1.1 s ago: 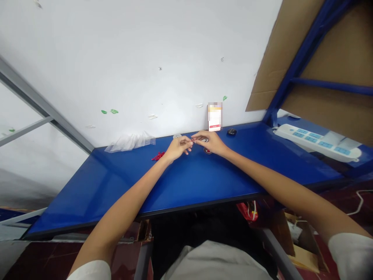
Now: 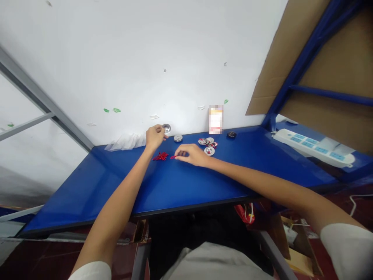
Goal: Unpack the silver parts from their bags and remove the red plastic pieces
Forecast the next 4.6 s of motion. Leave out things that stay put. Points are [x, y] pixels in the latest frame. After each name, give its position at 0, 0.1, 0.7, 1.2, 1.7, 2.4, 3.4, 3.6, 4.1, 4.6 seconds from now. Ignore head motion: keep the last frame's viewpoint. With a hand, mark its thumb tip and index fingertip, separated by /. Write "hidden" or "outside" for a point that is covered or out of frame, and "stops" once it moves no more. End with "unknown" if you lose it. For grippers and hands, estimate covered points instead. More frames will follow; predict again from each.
round silver badge: [167, 128] [165, 130] [174, 135] [179, 137] stops
round silver badge: [202, 142] [202, 142] [202, 142] [202, 142] [202, 141] [201, 139] [192, 140] stops
small red plastic piece: hidden hidden hidden hidden hidden hidden [191, 142] [191, 144] [161, 151] hidden
left hand: [165, 130]/[167, 130] [163, 130]/[165, 131] [172, 135]/[171, 134] [177, 136]/[173, 139] [176, 138]/[174, 142] [183, 141]/[184, 143] [193, 144]/[191, 145] [193, 143]/[191, 146] [160, 152]/[160, 152] [177, 139]/[175, 143]
right hand: [176, 156]/[176, 156] [167, 157]/[167, 156] [186, 142]/[184, 140] [204, 138]/[203, 141] [202, 140]/[201, 140] [202, 137]/[202, 138] [192, 149]/[189, 137] [193, 150]/[189, 139] [195, 146]/[193, 136] [193, 147]/[192, 136]

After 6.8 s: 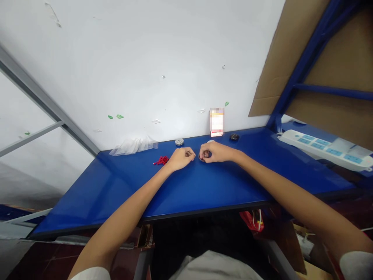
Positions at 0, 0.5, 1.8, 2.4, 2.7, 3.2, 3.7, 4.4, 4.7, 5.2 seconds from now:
round silver badge: [203, 156] [199, 152] [163, 155] [179, 140] stops
round silver badge: hidden hidden hidden hidden hidden hidden hidden [206, 147] [206, 144] [191, 146]
small red plastic piece: [202, 159] [198, 152] [198, 151] [199, 151] [198, 150] [188, 152] [163, 156] hidden hidden hidden
small red plastic piece: hidden hidden hidden hidden hidden hidden hidden hidden [207, 148] [192, 150]
left hand: [195, 155]/[195, 158] [200, 155]/[198, 155] [164, 153]/[164, 152] [178, 139]/[177, 140] [177, 139]/[176, 141] [186, 151]/[186, 152] [163, 155]/[163, 158] [169, 148]/[168, 152] [181, 150]/[183, 154] [187, 147]/[188, 151]
right hand: [206, 159]/[203, 161] [199, 154]/[200, 152] [201, 153]/[200, 150] [201, 152]/[200, 150] [199, 153]/[199, 150] [193, 152]/[196, 149] [199, 146]/[201, 146] [208, 149]/[206, 149] [206, 144]/[205, 145] [195, 149]/[193, 148]

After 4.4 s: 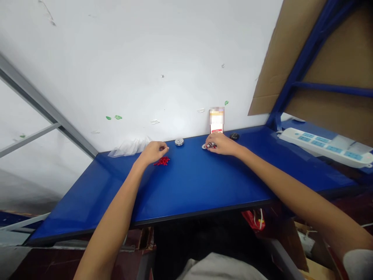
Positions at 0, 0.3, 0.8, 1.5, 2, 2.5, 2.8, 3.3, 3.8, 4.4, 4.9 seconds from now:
round silver badge: [206, 146] [206, 144] [191, 146] [193, 157] [186, 156] [178, 141] stops
round silver badge: hidden hidden hidden [211, 142] [211, 142] [211, 142] [211, 142] [211, 142] [211, 144] [209, 141] [190, 148]
small red plastic piece: hidden [207, 148] [193, 150] [195, 161] [167, 138] [165, 138] [162, 136] [161, 157] hidden hidden hidden
left hand: [168, 149]/[168, 152] [181, 150]/[183, 154] [187, 146]/[188, 150] [190, 159]/[191, 159] [165, 139]/[165, 140] [165, 139]/[165, 140] [160, 139]/[161, 139] [160, 156]/[161, 158] [162, 151]/[162, 154] [168, 149]/[168, 151] [192, 150]/[195, 150]
right hand: [208, 149]/[206, 148] [206, 143]/[205, 145] [195, 148]/[193, 148] [194, 158]/[194, 158] [189, 158]/[188, 159] [183, 141]/[181, 143] [184, 143]/[178, 142] [215, 136]/[210, 137] [211, 143]/[208, 144] [210, 139]/[209, 140] [192, 146]/[191, 146]

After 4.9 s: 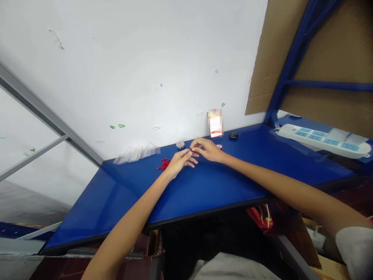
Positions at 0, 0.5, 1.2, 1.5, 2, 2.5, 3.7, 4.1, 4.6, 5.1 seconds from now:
round silver badge: [192, 150] [192, 153] [179, 148] [172, 145] [180, 144] stops
round silver badge: [219, 146] [219, 146] [219, 146] [219, 146] [219, 146] [219, 146] [216, 146] [217, 146] [201, 146] [193, 150]
small red plastic piece: hidden hidden hidden hidden hidden hidden [217, 146] [216, 147] [201, 149] [194, 154]
left hand: [194, 152]/[197, 152] [194, 156]/[195, 153] [178, 147]/[178, 148] [172, 144]/[170, 145] [176, 142]/[174, 145] [185, 152]/[188, 148] [172, 150]/[167, 155] [177, 150]/[173, 156] [190, 155]/[192, 158] [186, 149]/[186, 149]
right hand: [193, 147]/[192, 148] [192, 152]/[191, 151] [194, 147]/[194, 146] [195, 148]/[196, 147] [195, 151]/[195, 150] [192, 153]/[194, 152] [214, 155]/[208, 147] [218, 152]/[211, 148] [201, 146]/[200, 147] [193, 150]/[192, 150]

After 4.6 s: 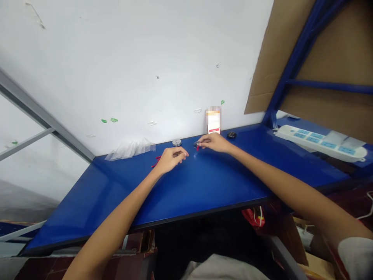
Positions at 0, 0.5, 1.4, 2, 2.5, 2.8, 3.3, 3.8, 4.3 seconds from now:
round silver badge: [198, 145] [189, 149] [187, 153] [186, 155] [185, 148] [176, 143] stops
small red plastic piece: [198, 149] [190, 153] [190, 155] [166, 141] [169, 141] [163, 153] [159, 156] hidden hidden
left hand: [186, 154]/[188, 157] [182, 148]/[183, 147] [188, 153]/[188, 154] [164, 142]/[163, 143] [166, 143]/[166, 144] [162, 154]/[161, 156] [157, 156]/[155, 158] [162, 154]/[160, 157] [157, 155]/[161, 157]
right hand: [198, 146]/[197, 146] [189, 150]/[188, 149] [188, 151]/[187, 149] [187, 155]/[187, 153] [189, 149]/[186, 151] [180, 141]/[178, 143] [179, 147]/[176, 146] [195, 142]/[195, 144] [196, 145]/[196, 147]

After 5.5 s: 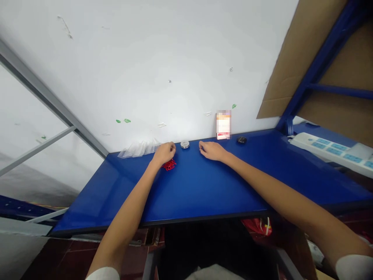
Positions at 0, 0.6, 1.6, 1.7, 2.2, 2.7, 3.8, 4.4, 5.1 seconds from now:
round silver badge: [185, 144] [185, 144] [185, 144] [185, 144] [184, 144] [186, 143] [194, 151] stops
small red plastic piece: hidden hidden hidden hidden hidden [169, 161] [181, 149] [195, 151] [195, 152]
left hand: [174, 150]/[175, 150] [185, 150]/[186, 146] [169, 154]/[165, 156] [170, 158]/[165, 160] [167, 161]/[167, 161] [169, 162]/[169, 162] [184, 151]/[181, 150] [194, 152]/[195, 151] [195, 152]/[194, 152]
right hand: [202, 150]/[201, 149] [201, 150]/[200, 150] [201, 150]/[200, 149] [201, 151]/[200, 149] [191, 150]/[183, 145] [193, 147]/[189, 147] [198, 153]/[195, 153] [199, 154]/[193, 150] [196, 154]/[194, 148]

